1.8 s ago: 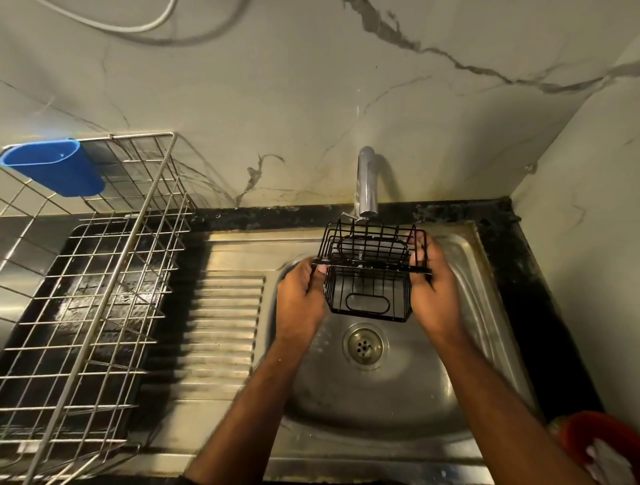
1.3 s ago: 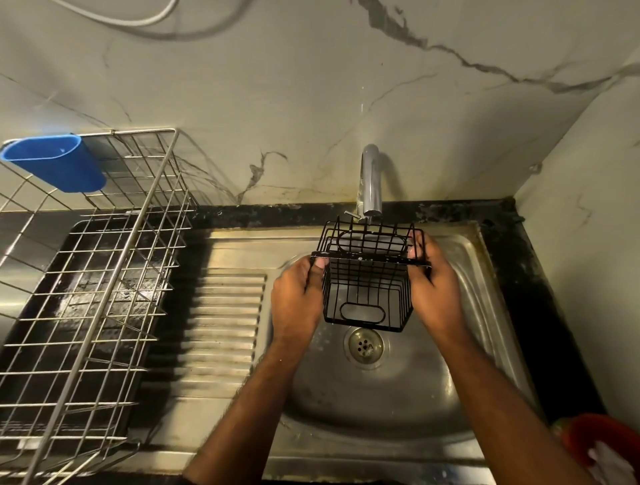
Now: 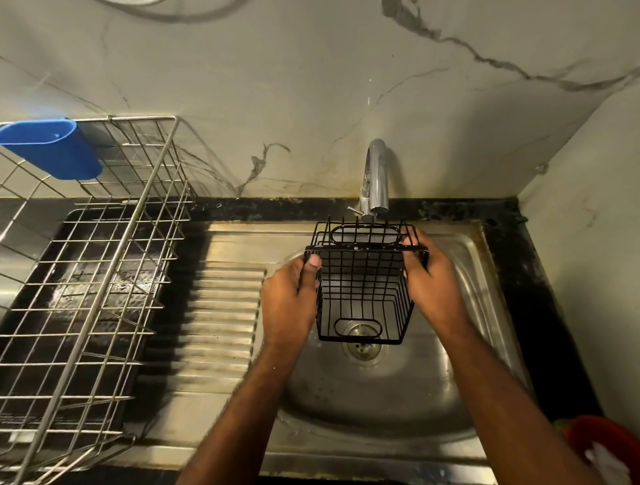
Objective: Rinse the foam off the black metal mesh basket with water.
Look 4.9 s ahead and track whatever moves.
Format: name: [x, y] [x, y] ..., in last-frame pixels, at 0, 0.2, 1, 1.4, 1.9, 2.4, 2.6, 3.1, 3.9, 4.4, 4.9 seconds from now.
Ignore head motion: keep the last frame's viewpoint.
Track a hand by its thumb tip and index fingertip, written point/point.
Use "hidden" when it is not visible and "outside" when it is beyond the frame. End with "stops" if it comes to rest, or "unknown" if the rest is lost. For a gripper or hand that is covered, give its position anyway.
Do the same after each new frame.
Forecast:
black wire mesh basket: [364, 280] [361, 278] [346, 278] [347, 275] [341, 282] [340, 280] [341, 275] [331, 279] [403, 285] [427, 287] [423, 296]
left hand: [311, 253]/[314, 272] [310, 251]/[314, 268] [300, 249]/[302, 269] [309, 254]/[310, 261] [308, 278]/[298, 298] [333, 304]/[327, 314] [338, 309]/[330, 304] [338, 316]/[334, 316] [354, 272]/[356, 274] [371, 241]/[378, 239] [382, 233]/[394, 238]
right hand: [406, 248]/[407, 224] [404, 246]/[403, 222] [391, 237]/[388, 220] [387, 226]/[385, 210] [376, 227]/[370, 210] [369, 219]/[363, 207] [365, 216]/[363, 214] [345, 215]/[343, 211] [454, 242]/[457, 221] [440, 272]/[454, 273] [432, 288]/[438, 292]

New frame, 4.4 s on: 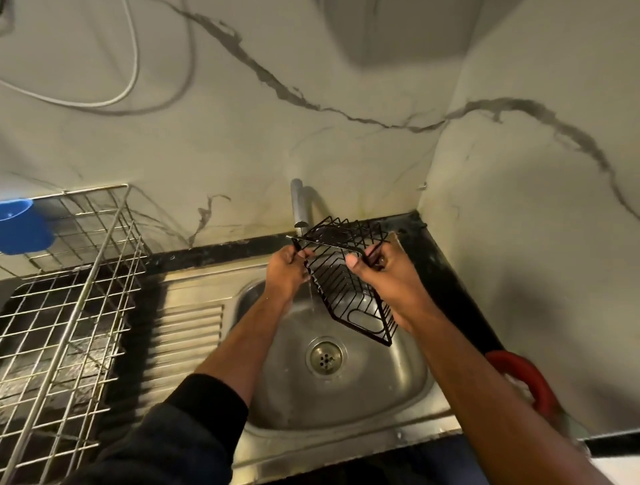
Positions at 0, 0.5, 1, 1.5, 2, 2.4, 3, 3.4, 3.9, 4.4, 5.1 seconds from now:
black wire mesh basket: [349, 276] [349, 285] [341, 285] [343, 287] [341, 279] [342, 282] [338, 282] [336, 283] [335, 283] [333, 286] [333, 278]
left hand: [304, 253]/[310, 252] [313, 247]/[322, 249] [304, 242]/[313, 242] [302, 248]/[309, 247] [301, 249]/[306, 244] [304, 246]/[310, 242] [299, 247]/[303, 245] [295, 251]/[298, 249] [294, 256]/[296, 254] [290, 259]/[291, 256] [291, 265]/[293, 260]
right hand: [347, 256]/[360, 257] [346, 271]/[353, 274] [345, 257]/[350, 272] [364, 250]/[357, 263] [368, 261]/[354, 278] [367, 268]/[355, 277] [368, 261]/[354, 270] [368, 253]/[354, 268] [371, 253]/[358, 267] [370, 249]/[356, 263] [372, 246]/[361, 255]

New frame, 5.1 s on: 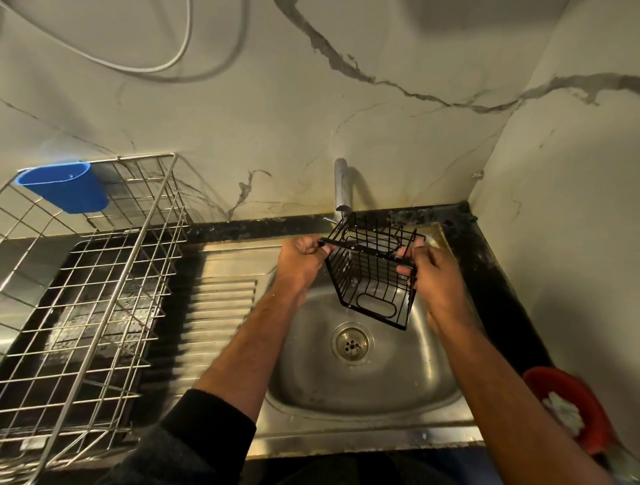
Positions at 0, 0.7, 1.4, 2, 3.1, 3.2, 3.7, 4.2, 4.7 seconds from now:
black wire mesh basket: [371, 268] [367, 267] [363, 261] [356, 286] [365, 297] [357, 295] [360, 303] [337, 297] [332, 297]
left hand: [328, 250]/[331, 244] [324, 258]/[327, 249] [320, 254]/[323, 247] [310, 241]/[316, 252] [345, 281]/[349, 281] [354, 279]/[365, 282] [339, 285]/[355, 287] [317, 266]/[331, 285] [310, 264]/[323, 283]
right hand: [418, 238]/[405, 247] [416, 235]/[400, 244] [410, 230]/[394, 237] [395, 242]/[396, 223] [353, 245]/[356, 220] [352, 242]/[356, 218] [354, 241]/[357, 224] [363, 241]/[367, 235] [363, 237]/[368, 243]

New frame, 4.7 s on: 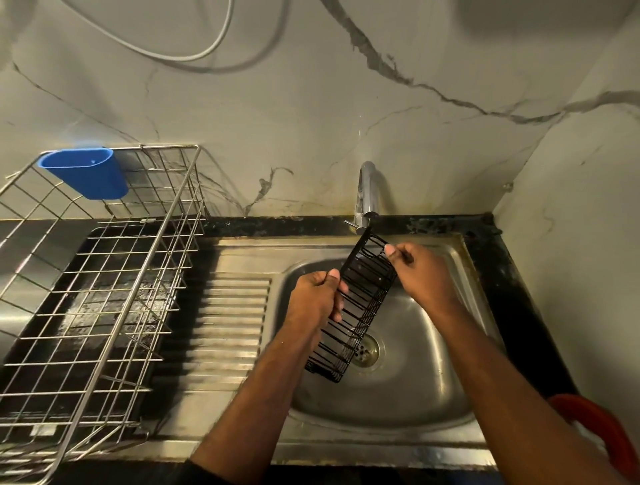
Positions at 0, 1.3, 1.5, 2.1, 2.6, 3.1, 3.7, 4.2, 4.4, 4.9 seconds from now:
black wire mesh basket: [352, 305] [346, 292] [345, 291] [336, 295] [344, 295] [346, 297] [343, 301] [338, 298] [342, 297] [330, 294]
left hand: [333, 270]/[345, 291] [328, 257]/[333, 259] [326, 259]/[331, 261] [320, 259]/[327, 269] [328, 261]/[340, 270] [331, 262]/[342, 273] [330, 264]/[337, 278] [324, 261]/[332, 276] [323, 261]/[333, 278] [309, 256]/[305, 298]
right hand: [388, 245]/[391, 251] [390, 238]/[398, 246] [387, 237]/[396, 242] [371, 238]/[380, 236] [377, 237]/[379, 234] [382, 241]/[384, 234] [381, 245]/[382, 236] [376, 242]/[374, 233] [383, 240]/[378, 234] [372, 237]/[361, 233]

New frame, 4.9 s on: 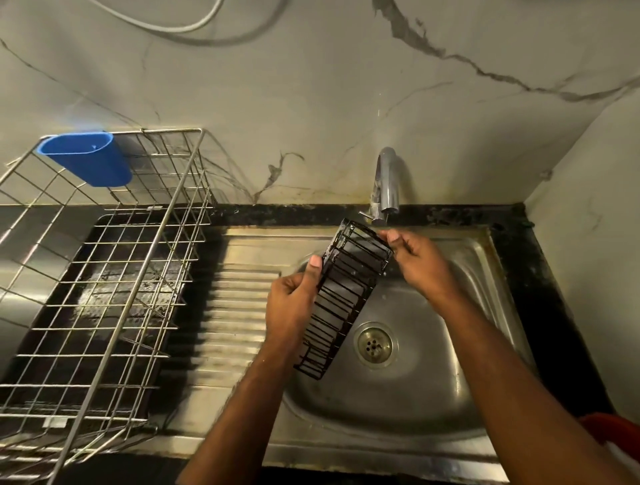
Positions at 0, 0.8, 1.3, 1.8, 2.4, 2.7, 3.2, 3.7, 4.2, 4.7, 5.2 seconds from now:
black wire mesh basket: [342, 297] [367, 283] [367, 289] [359, 296] [357, 294] [362, 285] [365, 277] [383, 274] [349, 273] [349, 275] [367, 279]
left hand: [320, 257]/[315, 303] [327, 242]/[347, 263] [338, 255]/[353, 269] [328, 253]/[345, 260] [316, 271]/[331, 281] [298, 277]/[312, 286] [300, 283]/[307, 298] [303, 281]/[317, 289] [280, 284]/[288, 301] [278, 286]/[289, 304] [296, 281]/[308, 303]
right hand: [390, 234]/[378, 229] [372, 270]/[381, 264] [386, 246]/[383, 226] [334, 274]/[330, 237] [389, 215]/[382, 213] [380, 207]/[371, 209] [392, 217]/[379, 218] [310, 270]/[314, 230] [312, 262]/[312, 228] [295, 279]/[290, 242] [310, 260]/[311, 222]

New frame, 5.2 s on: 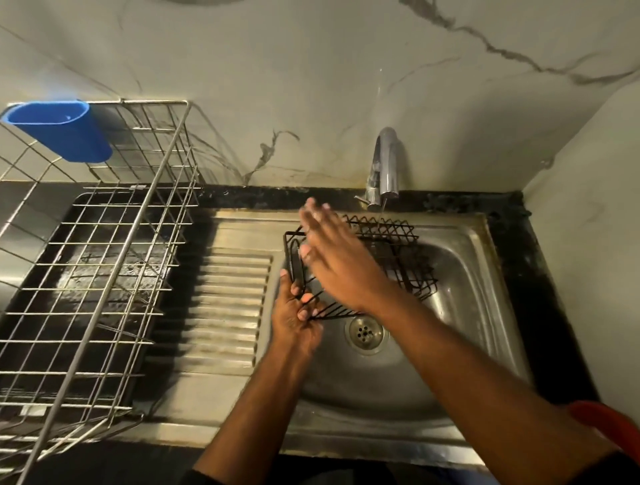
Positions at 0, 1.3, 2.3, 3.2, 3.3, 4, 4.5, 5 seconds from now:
black wire mesh basket: [362, 266] [335, 261] [381, 265] [392, 265] [397, 266] [388, 259] stops
left hand: [288, 267]/[301, 290] [266, 265]/[281, 289] [306, 261]/[319, 287] [318, 243]/[337, 254] [339, 247]/[343, 252] [337, 281]/[333, 254] [349, 264]/[331, 234] [336, 230]/[329, 228]
right hand: [304, 245]/[306, 205] [340, 235]/[333, 212] [430, 220]/[422, 216] [445, 237]/[463, 239] [448, 235]/[469, 232] [449, 253]/[467, 225] [448, 241]/[450, 234] [450, 223]/[453, 219]

